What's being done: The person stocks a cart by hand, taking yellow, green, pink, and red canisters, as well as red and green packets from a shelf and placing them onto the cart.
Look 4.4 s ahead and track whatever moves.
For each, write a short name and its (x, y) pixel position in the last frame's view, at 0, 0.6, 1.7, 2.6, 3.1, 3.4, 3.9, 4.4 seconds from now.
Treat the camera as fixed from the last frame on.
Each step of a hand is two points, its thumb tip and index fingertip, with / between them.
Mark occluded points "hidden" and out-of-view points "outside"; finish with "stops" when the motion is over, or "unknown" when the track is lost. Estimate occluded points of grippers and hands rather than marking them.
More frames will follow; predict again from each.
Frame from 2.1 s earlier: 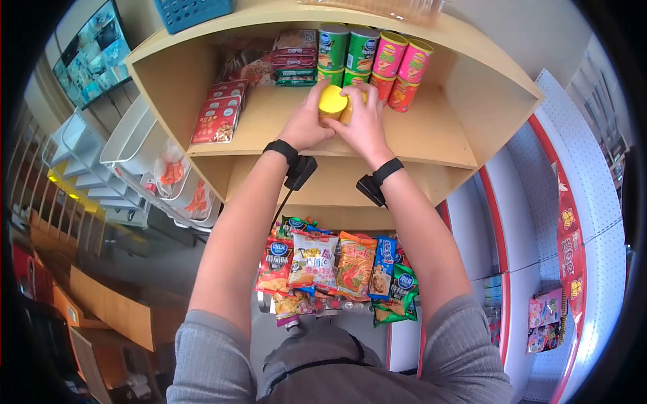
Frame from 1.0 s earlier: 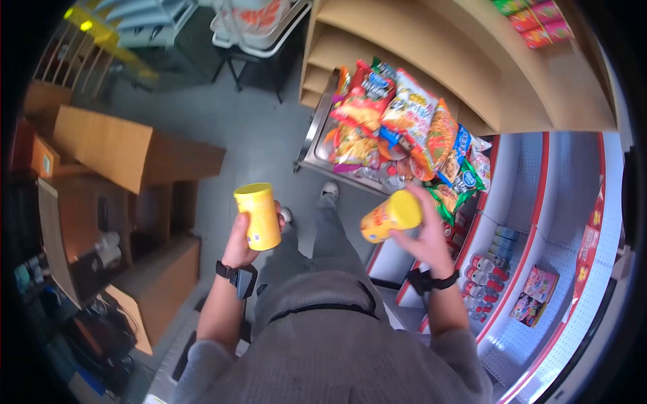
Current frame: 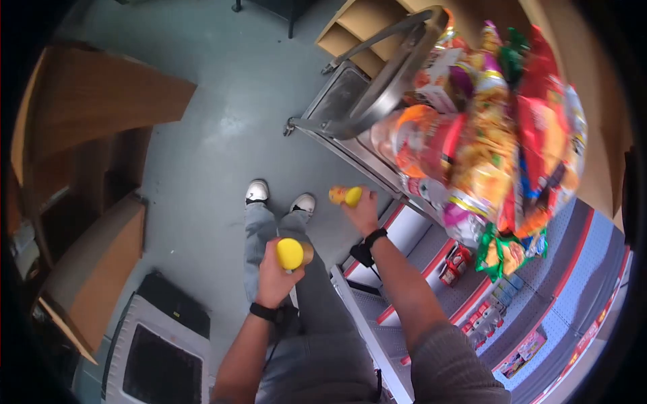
yellow chip canister: (346, 196) (323, 124) stops
yellow chip canister: (293, 254) (273, 214) (323, 189) (342, 130) stops
left hand: (304, 265)/(285, 241) (280, 232)/(263, 209) (266, 234)/(272, 201) (231, 222)/(225, 200) (204, 213)/(206, 215) (182, 109)/(184, 111) unknown
right hand: (345, 204)/(360, 185) (317, 130)/(334, 117) (312, 205)/(330, 187) (336, 148)/(359, 143) (334, 258)/(328, 252) unknown

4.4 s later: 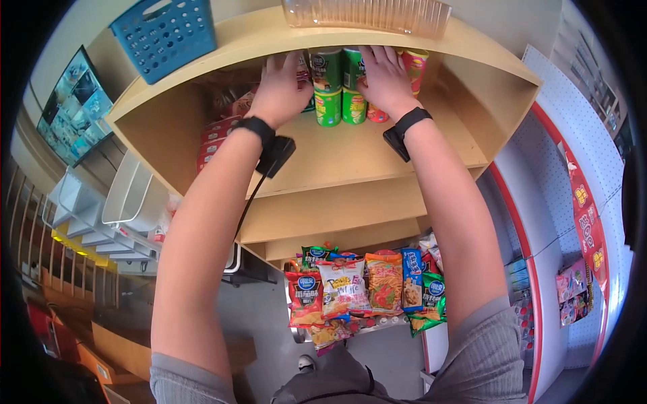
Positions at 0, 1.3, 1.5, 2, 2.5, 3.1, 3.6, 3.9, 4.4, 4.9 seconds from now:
dark green canister with white lid: (325, 69) (238, 359) (242, 375) (272, 375) (275, 351) (279, 327) (284, 321) (299, 313) (315, 310) (314, 311)
dark green canister with white lid: (354, 68) (309, 369) (293, 388) (323, 376) (329, 339) (333, 305) stops
left hand: (309, 82)/(300, 50) (236, 363)/(228, 355) (240, 378)/(234, 371) (272, 378)/(265, 373) (280, 354)/(273, 352) (278, 328)/(281, 323) (286, 320)/(287, 317) (302, 313)/(303, 308) (319, 311)/(317, 305) (279, 338)/(282, 338)
right hand: (365, 78)/(364, 45) (307, 381)/(302, 357) (294, 399)/(288, 380) (323, 381)/(320, 368) (341, 343)/(345, 333) (328, 310)/(333, 300) (329, 308)/(334, 297) (330, 308)/(341, 300) (341, 335)/(348, 330) (337, 360)/(342, 354)

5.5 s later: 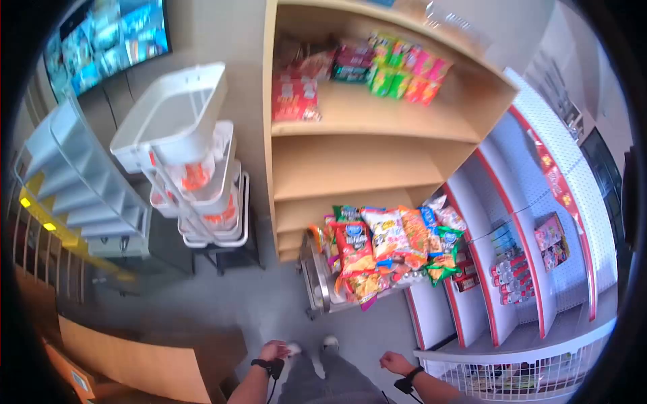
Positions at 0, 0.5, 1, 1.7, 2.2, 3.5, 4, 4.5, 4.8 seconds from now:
light green canister with yellow lid: (381, 81) (381, 81) (381, 81) (384, 80) (388, 85) (325, 354) (358, 367) (331, 376) (312, 369)
light green canister with yellow lid: (399, 85) (399, 85) (399, 85) (409, 91) (423, 110) (387, 353) (388, 347) (377, 331) (365, 320)
left hand: (279, 344)/(283, 343) (285, 335)/(288, 336) (337, 210)/(338, 215) (395, 75)/(396, 55) (404, 88)/(397, 70) (333, 363)/(315, 349) (362, 371)/(346, 369) (334, 378)/(321, 380) (316, 371)/(305, 374)
right hand: (381, 360)/(383, 361) (449, 275)/(454, 280) (421, 98)/(425, 83) (421, 93)/(428, 84) (436, 116)/(447, 106) (395, 360)/(395, 342) (391, 354)/(392, 338) (374, 339)/(377, 325) (362, 324)/(365, 314)

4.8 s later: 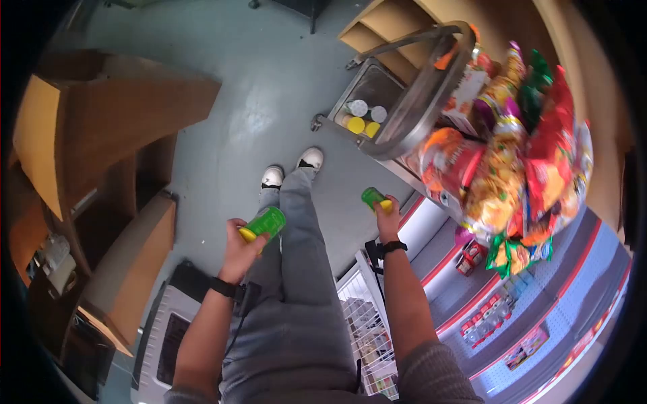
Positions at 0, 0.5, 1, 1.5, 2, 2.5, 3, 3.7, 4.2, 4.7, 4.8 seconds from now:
light green canister with yellow lid: (262, 225) (284, 145) (269, 140) (275, 127) (343, 84) (369, 97) stops
light green canister with yellow lid: (377, 200) (375, 151) (390, 100) (379, 99) stops
left hand: (266, 235)/(245, 224) (287, 152)/(268, 144) (270, 142)/(258, 134) (274, 130)/(267, 118) (346, 92)/(346, 74) (368, 105)/(369, 87) (277, 131)/(272, 127) (275, 157)/(273, 152) (248, 168)/(240, 163) (246, 179)/(255, 181) (256, 189)/(263, 198)
right hand: (374, 206)/(388, 196) (374, 164)/(387, 159) (385, 104)/(405, 103) (376, 106)/(385, 102) (336, 226)/(343, 225) (367, 255)/(366, 253) (361, 257)/(356, 256) unknown

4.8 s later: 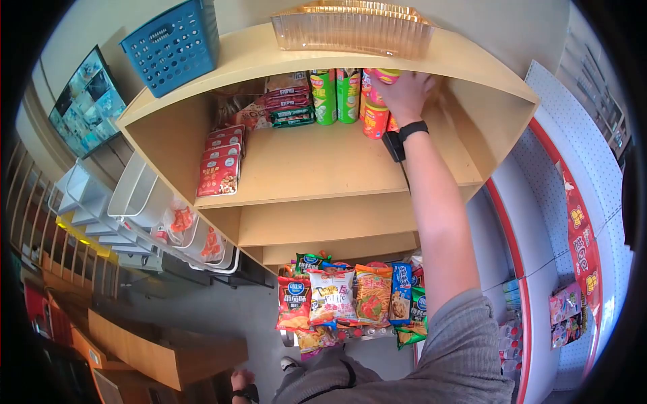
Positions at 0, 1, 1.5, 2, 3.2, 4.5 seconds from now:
pink canister with yellow lid: (380, 86) (273, 403) outside outside (280, 383) (306, 364)
pink canister with yellow lid: (412, 80) (283, 387) outside outside (338, 332) (336, 321)
left hand: (241, 367)/(244, 369) outside/(279, 386) outside outside (278, 382)/(283, 380) (314, 371)/(304, 359)
right hand: (371, 79)/(405, 62) outside/(265, 394) outside outside/(319, 403) (338, 338)/(343, 328) (308, 368)/(311, 362)

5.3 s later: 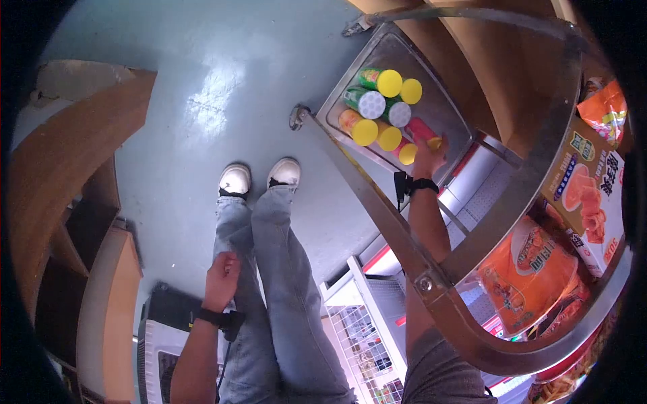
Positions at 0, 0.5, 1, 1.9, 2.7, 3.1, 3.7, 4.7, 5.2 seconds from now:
left hand: (235, 262)/(234, 257) (238, 282)/(239, 277) (227, 366)/(222, 352) outside/(204, 393) outside outside unknown
right hand: (419, 135)/(440, 134) (409, 167)/(426, 162) (352, 327)/(351, 319) unknown

